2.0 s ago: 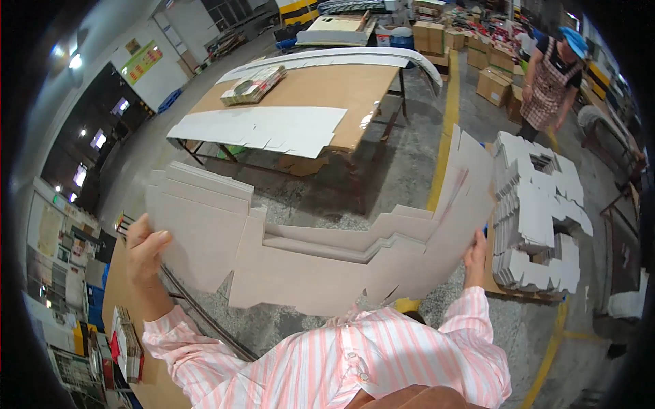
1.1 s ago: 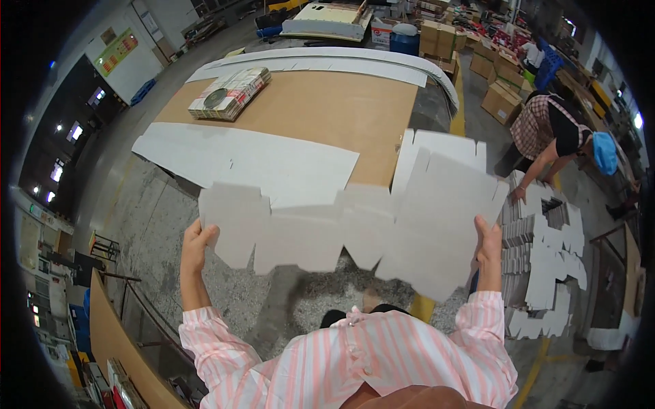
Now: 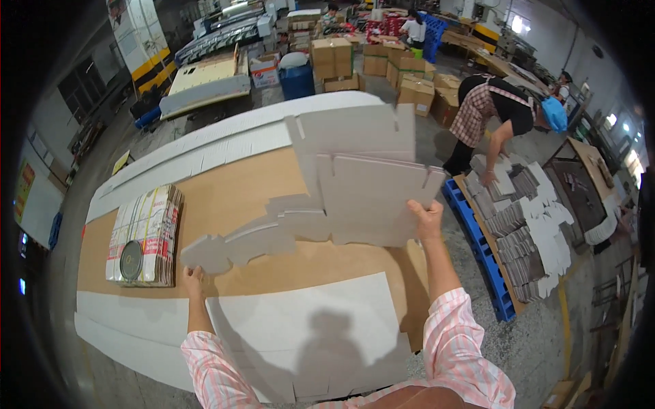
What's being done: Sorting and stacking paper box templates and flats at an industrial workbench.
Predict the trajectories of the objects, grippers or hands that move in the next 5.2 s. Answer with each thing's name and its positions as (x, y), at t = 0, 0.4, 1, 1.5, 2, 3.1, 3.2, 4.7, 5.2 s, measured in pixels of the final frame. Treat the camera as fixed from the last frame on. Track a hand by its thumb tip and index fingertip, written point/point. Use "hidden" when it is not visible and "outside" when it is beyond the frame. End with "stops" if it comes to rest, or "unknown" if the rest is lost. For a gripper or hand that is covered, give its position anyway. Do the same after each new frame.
stack of white die-cut box templates: (327, 210) (329, 214) (333, 217) (330, 233) (319, 250) (319, 370) (318, 369) (269, 357) (273, 373)
left hand: (199, 268)/(194, 262) (276, 227)/(247, 206) (303, 200)/(300, 191) (321, 215)/(316, 203) (250, 247)/(248, 238) (261, 393)/(258, 388) (260, 391)/(256, 386) (270, 355)/(272, 346) (202, 386)/(192, 380)
right hand: (411, 203)/(412, 199) (418, 203)/(418, 196) (405, 214)/(420, 196) (405, 223)/(412, 209) (423, 227)/(423, 217) (405, 303)/(404, 300) (403, 303)/(402, 300) (216, 354)/(215, 346) (214, 356)/(213, 350)

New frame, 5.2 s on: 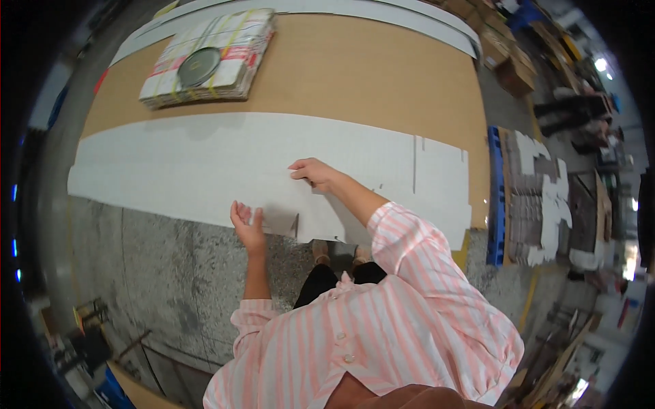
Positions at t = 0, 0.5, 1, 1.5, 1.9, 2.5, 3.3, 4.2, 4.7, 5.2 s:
stack of white die-cut box templates: (358, 207) (368, 211) (413, 214) (386, 212) (411, 211) (390, 211) (403, 215) (405, 215) (392, 212) (396, 213)
left hand: (263, 209)/(250, 201) (273, 204)/(274, 202) (426, 239)/(430, 229) (270, 208)/(271, 203) (428, 234)/(430, 221) (282, 211)/(281, 203) (299, 209)/(304, 203) (313, 208)/(311, 197) (293, 211)/(285, 208) (287, 211)/(283, 210)
right hand: (293, 176)/(290, 171) (385, 186)/(389, 174) (437, 210)/(452, 201) (439, 211)/(454, 203) stops

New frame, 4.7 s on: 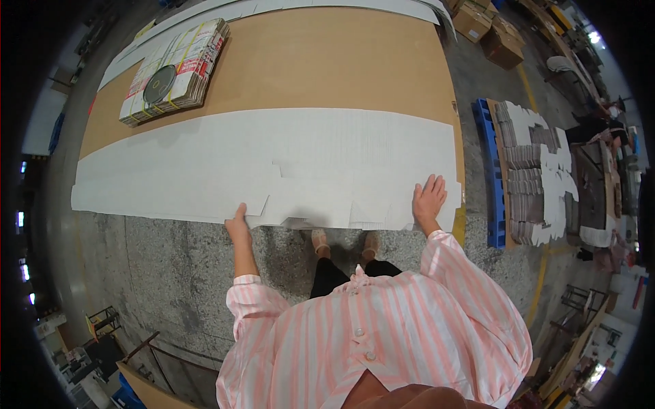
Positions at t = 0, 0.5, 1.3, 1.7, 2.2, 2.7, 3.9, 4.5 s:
stack of white die-cut box templates: (346, 192) (347, 193) (352, 191) (353, 193) (348, 191) (347, 190) (304, 184) (297, 185)
left hand: (243, 204)/(238, 202) (239, 205)/(238, 204) (244, 206)/(239, 204) (240, 206)/(240, 204) (234, 207)/(237, 206) (231, 206)/(231, 206) (216, 189)/(222, 186) (224, 194)/(227, 190)

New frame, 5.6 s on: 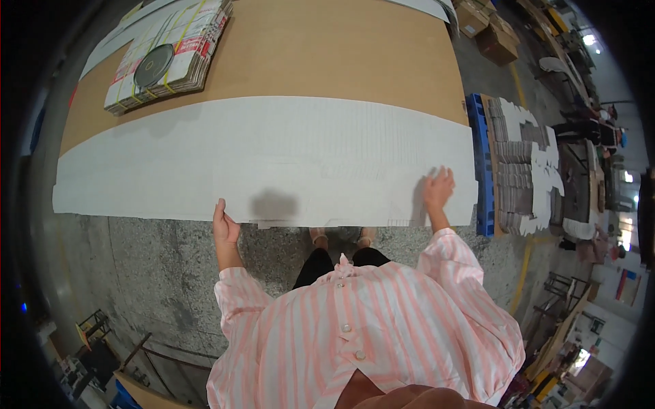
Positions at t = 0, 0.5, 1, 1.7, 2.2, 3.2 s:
stack of white die-cut box templates: (343, 182) (348, 184) (327, 180) (324, 179) (333, 179) (363, 183)
left hand: (220, 200)/(226, 193) (238, 198)/(229, 193) (238, 198)/(233, 196) (243, 198)/(237, 190) (242, 203)/(252, 195) (273, 200)/(268, 197)

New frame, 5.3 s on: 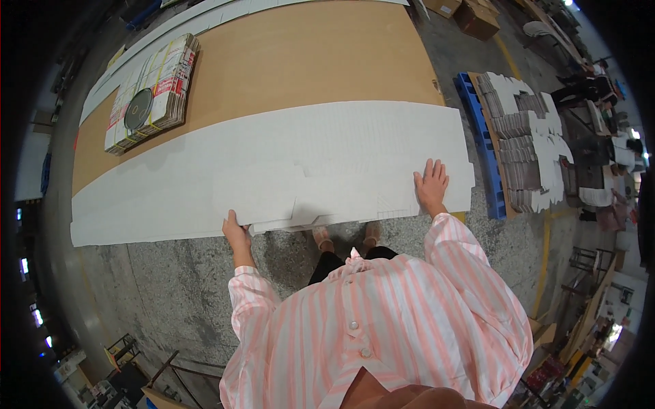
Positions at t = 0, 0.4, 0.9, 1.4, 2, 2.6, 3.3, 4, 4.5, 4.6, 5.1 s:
stack of white die-cut box templates: (338, 184) (329, 185) (326, 183) (346, 184) (353, 180) (376, 166) (365, 175) (315, 188) (302, 182) (301, 181) (292, 184)
left hand: (230, 212)/(237, 209) (242, 209)/(234, 206) (254, 199)/(248, 198) (252, 194)/(257, 194) (264, 196)/(266, 187) (356, 102)/(362, 94) (350, 104)/(358, 100) (279, 162)/(284, 160) (252, 161)/(260, 161) (254, 165)/(261, 165) (235, 174)/(243, 172)

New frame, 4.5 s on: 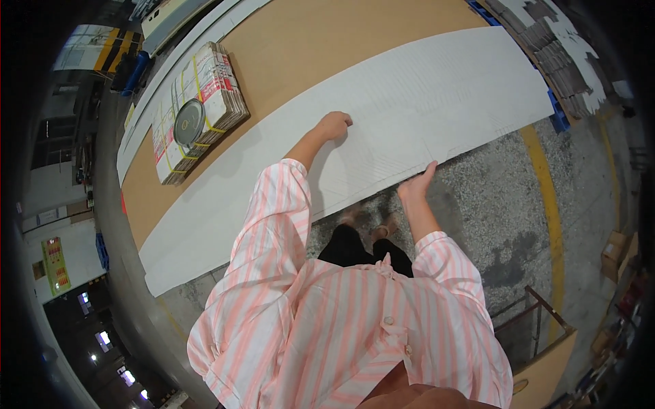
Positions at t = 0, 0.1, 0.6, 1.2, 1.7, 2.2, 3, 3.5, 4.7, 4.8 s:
stack of white die-cut box templates: (404, 128) (403, 127) (397, 132) (365, 141) (346, 150) (337, 156) (346, 150) (386, 140) (396, 136) (396, 135)
left hand: (344, 125)/(350, 124) (347, 128)/(353, 127) (329, 144)/(336, 141) (297, 166)/(300, 164) (268, 182)/(272, 181) (262, 188)/(264, 188) (284, 167)/(288, 159) (323, 144)/(327, 141) (345, 178)/(347, 185) (347, 178)/(350, 187)
right hand: (439, 161)/(423, 154) (435, 160)/(419, 149) (416, 177)/(402, 169) (377, 189)/(367, 182) (321, 239)/(328, 231) (302, 251)/(305, 246) (322, 245)/(322, 240) (369, 237)/(371, 230) (419, 219)/(419, 213) (418, 221)/(418, 215)

